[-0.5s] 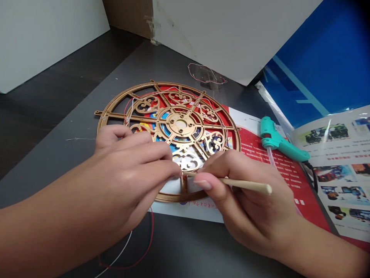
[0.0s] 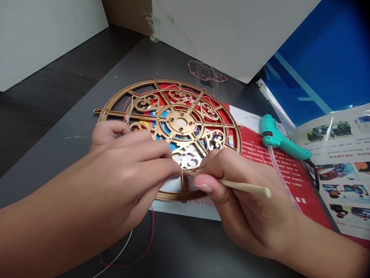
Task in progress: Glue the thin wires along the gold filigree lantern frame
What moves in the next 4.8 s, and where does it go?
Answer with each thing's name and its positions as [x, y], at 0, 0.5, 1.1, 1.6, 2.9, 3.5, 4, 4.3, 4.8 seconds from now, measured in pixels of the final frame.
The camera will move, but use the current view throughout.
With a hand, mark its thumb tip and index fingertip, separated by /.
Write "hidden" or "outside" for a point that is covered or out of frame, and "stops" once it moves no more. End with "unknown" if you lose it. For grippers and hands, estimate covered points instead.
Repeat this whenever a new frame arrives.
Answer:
wooden stick: [228, 184] [227, 182] [228, 184] [226, 198] [253, 170] [232, 176] [232, 176] [229, 178] [225, 175]
left hand: [161, 166]/[176, 180] [161, 166]/[172, 181] [157, 167]/[172, 181] [155, 173]/[167, 186] [160, 167]/[179, 180] [166, 167]/[176, 178] [164, 170]/[173, 179] [163, 163]/[174, 177] [167, 161]/[177, 165]
right hand: [168, 187]/[209, 204] [169, 182]/[208, 199] [124, 212]/[177, 191] [183, 185]/[212, 215] [205, 166]/[222, 186] [194, 174]/[214, 193] [179, 182]/[211, 200] [183, 179]/[214, 202] [188, 169]/[222, 198]

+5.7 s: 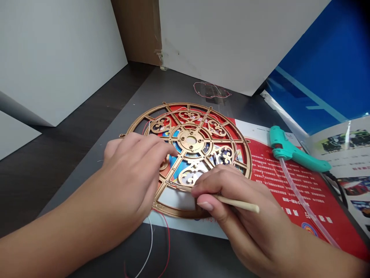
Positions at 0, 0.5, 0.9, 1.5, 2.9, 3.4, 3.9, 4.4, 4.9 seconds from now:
wooden stick: [222, 199] [219, 196] [229, 197] [252, 192] hidden hidden [272, 225] stops
right hand: [191, 194]/[202, 216] [189, 186]/[207, 217] [191, 192]/[217, 217] [218, 177]/[237, 214] unknown

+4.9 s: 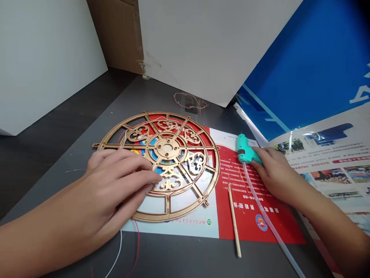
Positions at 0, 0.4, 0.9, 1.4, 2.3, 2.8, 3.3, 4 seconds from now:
teal hot glue gun: [249, 153] [298, 137] [286, 139] [283, 146] [266, 148] [263, 150] stops
left hand: [138, 179]/[159, 186] [151, 184]/[171, 184] [176, 197]/[179, 197] [172, 188]/[175, 194] [170, 189]/[173, 195] [170, 192]/[182, 199] [166, 194]/[178, 197] [172, 191]/[181, 197]
right hand: [250, 157]/[246, 148] [282, 149]/[276, 155] [282, 138]/[267, 154] [279, 150]/[260, 152] [265, 154]/[254, 171] [244, 165]/[240, 155] [238, 164]/[239, 156] [239, 167]/[237, 161]

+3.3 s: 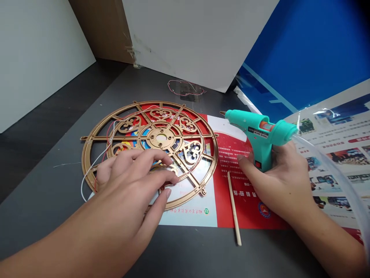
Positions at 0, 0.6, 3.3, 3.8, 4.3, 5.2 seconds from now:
teal hot glue gun: [261, 132] [260, 134] hidden [232, 176] stops
left hand: [159, 185]/[173, 188] [164, 183]/[176, 188] [134, 205]/[153, 161] [139, 205]/[152, 162] [134, 206]/[153, 159] [134, 210]/[154, 160]

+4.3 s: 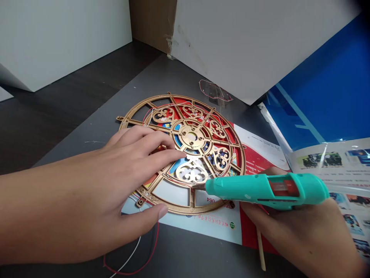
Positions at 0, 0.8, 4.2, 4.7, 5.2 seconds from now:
wooden stick: [260, 241] [260, 241] [260, 241] [260, 241] [354, 222]
teal hot glue gun: [268, 191] [265, 191] [275, 158] stops
right hand: [245, 190]/[249, 208] [247, 188]/[242, 198] [281, 164]/[278, 145] [269, 238]/[250, 238] [291, 193]/[291, 205]

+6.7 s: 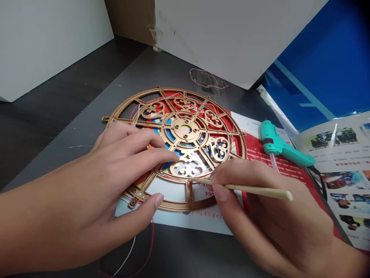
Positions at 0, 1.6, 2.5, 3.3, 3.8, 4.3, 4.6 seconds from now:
wooden stick: [242, 188] [279, 178] [246, 196] [233, 180] [233, 188] [235, 191] [236, 190]
right hand: [210, 186]/[212, 204] [246, 168]/[219, 188] [211, 179]/[206, 211] [202, 176]/[202, 206] [203, 176]/[203, 211] [196, 190]/[205, 211] [194, 192]/[205, 212]

